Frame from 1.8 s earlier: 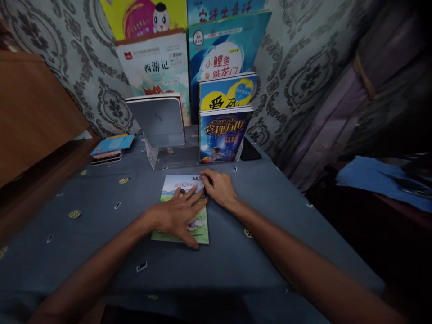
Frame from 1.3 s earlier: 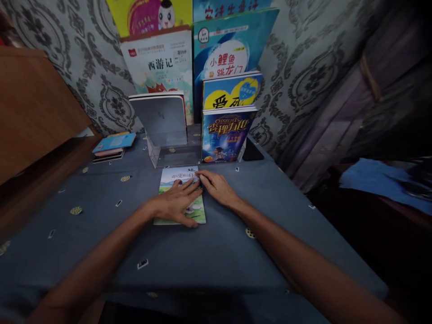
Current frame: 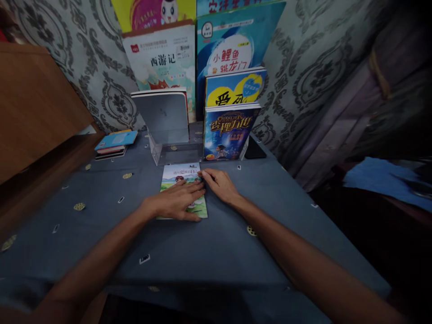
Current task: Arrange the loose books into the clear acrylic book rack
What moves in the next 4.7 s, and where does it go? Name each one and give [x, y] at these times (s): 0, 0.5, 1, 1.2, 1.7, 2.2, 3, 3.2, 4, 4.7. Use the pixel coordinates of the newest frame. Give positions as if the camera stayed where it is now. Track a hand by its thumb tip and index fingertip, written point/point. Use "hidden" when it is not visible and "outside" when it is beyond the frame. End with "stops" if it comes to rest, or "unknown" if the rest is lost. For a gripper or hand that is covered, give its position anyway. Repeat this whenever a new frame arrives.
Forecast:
book with guitar-playing boy on cover: [182, 189] [182, 188] [183, 189] [178, 192] [171, 192] [161, 192] [161, 193] [161, 193] [160, 193] [157, 198]
left hand: [201, 220]/[209, 194] [201, 220]/[208, 197] [204, 220]/[207, 200] [206, 210]/[194, 207] [196, 192]/[196, 179] [193, 191]/[189, 186] [193, 188]/[187, 190] [193, 189]/[187, 189] [191, 188]/[188, 189] [158, 182]/[152, 184]
right hand: [201, 172]/[197, 179] [201, 171]/[199, 181] [200, 172]/[200, 183] [198, 175]/[200, 188] [201, 173]/[196, 166] [201, 171]/[193, 177] [200, 173]/[194, 181] [196, 178]/[198, 191] [195, 181]/[195, 191] [185, 185]/[183, 189]

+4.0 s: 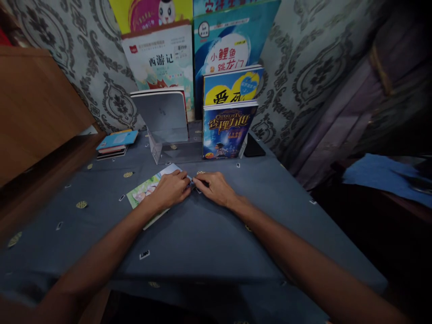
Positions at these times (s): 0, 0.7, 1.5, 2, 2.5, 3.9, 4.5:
left hand: [190, 186]/[187, 187] [158, 180]/[152, 182] [155, 177]/[148, 180] [156, 182]/[155, 181] [164, 223]/[165, 211] [163, 225]/[169, 218] [163, 225]/[166, 225]
right hand: [194, 179]/[194, 189] [184, 183]/[182, 187] [177, 177]/[172, 173] [174, 196]/[168, 198] [168, 202]/[166, 212] [167, 213]/[168, 221] [165, 217]/[167, 226]

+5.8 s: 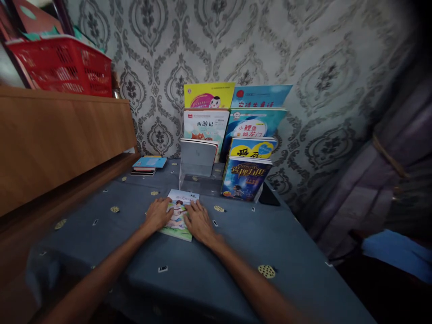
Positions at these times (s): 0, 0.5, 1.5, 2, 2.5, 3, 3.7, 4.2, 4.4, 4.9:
book with guitar-playing boy on cover: [179, 213] [178, 213] [179, 203] [191, 184] [196, 166] [201, 137] [200, 141] [199, 153] stops
left hand: [170, 208]/[171, 202] [171, 203]/[171, 201] [168, 196]/[167, 190] [181, 177]/[180, 173] [185, 158]/[184, 158] [184, 135]/[185, 133] [184, 140]/[187, 139] [184, 144]/[185, 147] stops
right hand: [185, 215]/[184, 206] [186, 214]/[184, 205] [192, 204]/[192, 204] [204, 186]/[203, 186] [209, 168]/[206, 167] [214, 144]/[212, 143] [214, 149]/[211, 147] [214, 154]/[213, 155] [215, 155]/[214, 158] [214, 154]/[216, 152]

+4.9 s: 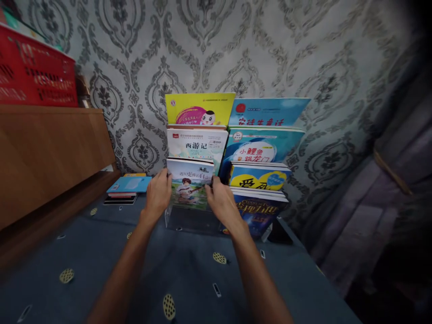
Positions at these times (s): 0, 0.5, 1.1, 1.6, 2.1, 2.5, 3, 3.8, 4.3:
light blue book with girl on cover: [130, 184] [130, 184] [130, 184] [130, 184] [130, 184] [130, 184] [130, 185] [130, 202] [126, 225]
left hand: [169, 175]/[171, 176] [169, 175]/[170, 177] [169, 175]/[171, 177] [169, 176]/[170, 175] [168, 174]/[168, 167] [150, 164]/[151, 160] [143, 193]/[140, 185] [136, 217]/[141, 208] [131, 244]/[140, 230]
right hand: [207, 185]/[209, 180] [211, 188]/[209, 184] [212, 187]/[210, 184] [209, 185]/[208, 180] [208, 182]/[211, 168] [209, 176]/[214, 160] [213, 175]/[208, 163] [156, 230]/[145, 221] [172, 281]/[161, 275]

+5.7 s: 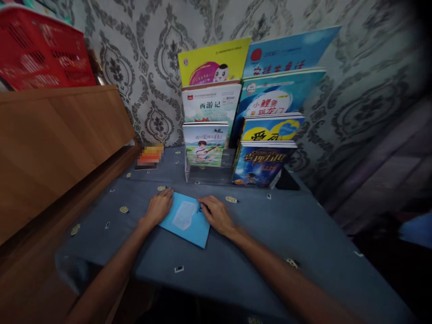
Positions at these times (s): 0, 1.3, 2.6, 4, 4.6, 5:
light blue book with girl on cover: [184, 218] [196, 231] [188, 233] [192, 227] [196, 216] [196, 216]
left hand: [172, 198]/[175, 192] [198, 199]/[199, 196] [189, 198]/[193, 198] [186, 260]/[196, 233] [203, 221]/[208, 211] [212, 200]/[217, 194]
right hand: [202, 204]/[195, 203] [217, 241]/[209, 232] [212, 214]/[208, 203] [212, 218]/[209, 207] [213, 224]/[209, 212] [217, 251]/[208, 233]

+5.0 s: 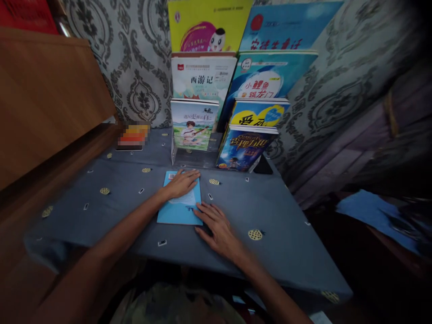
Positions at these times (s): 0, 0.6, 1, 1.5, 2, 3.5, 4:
light blue book with girl on cover: [181, 196] [181, 197] [181, 197] [180, 197] [179, 201] [189, 173] [183, 192]
left hand: [196, 182]/[201, 176] [191, 203]/[200, 198] [167, 186]/[172, 180] [160, 218]/[166, 208] [162, 248]/[167, 217] [172, 177]/[178, 175] [169, 177]/[165, 165]
right hand: [198, 226]/[191, 211] [197, 225]/[191, 212] [197, 225]/[191, 213] [197, 225]/[190, 213] [196, 234]/[188, 218] [202, 193]/[199, 196] [199, 204]/[202, 208]

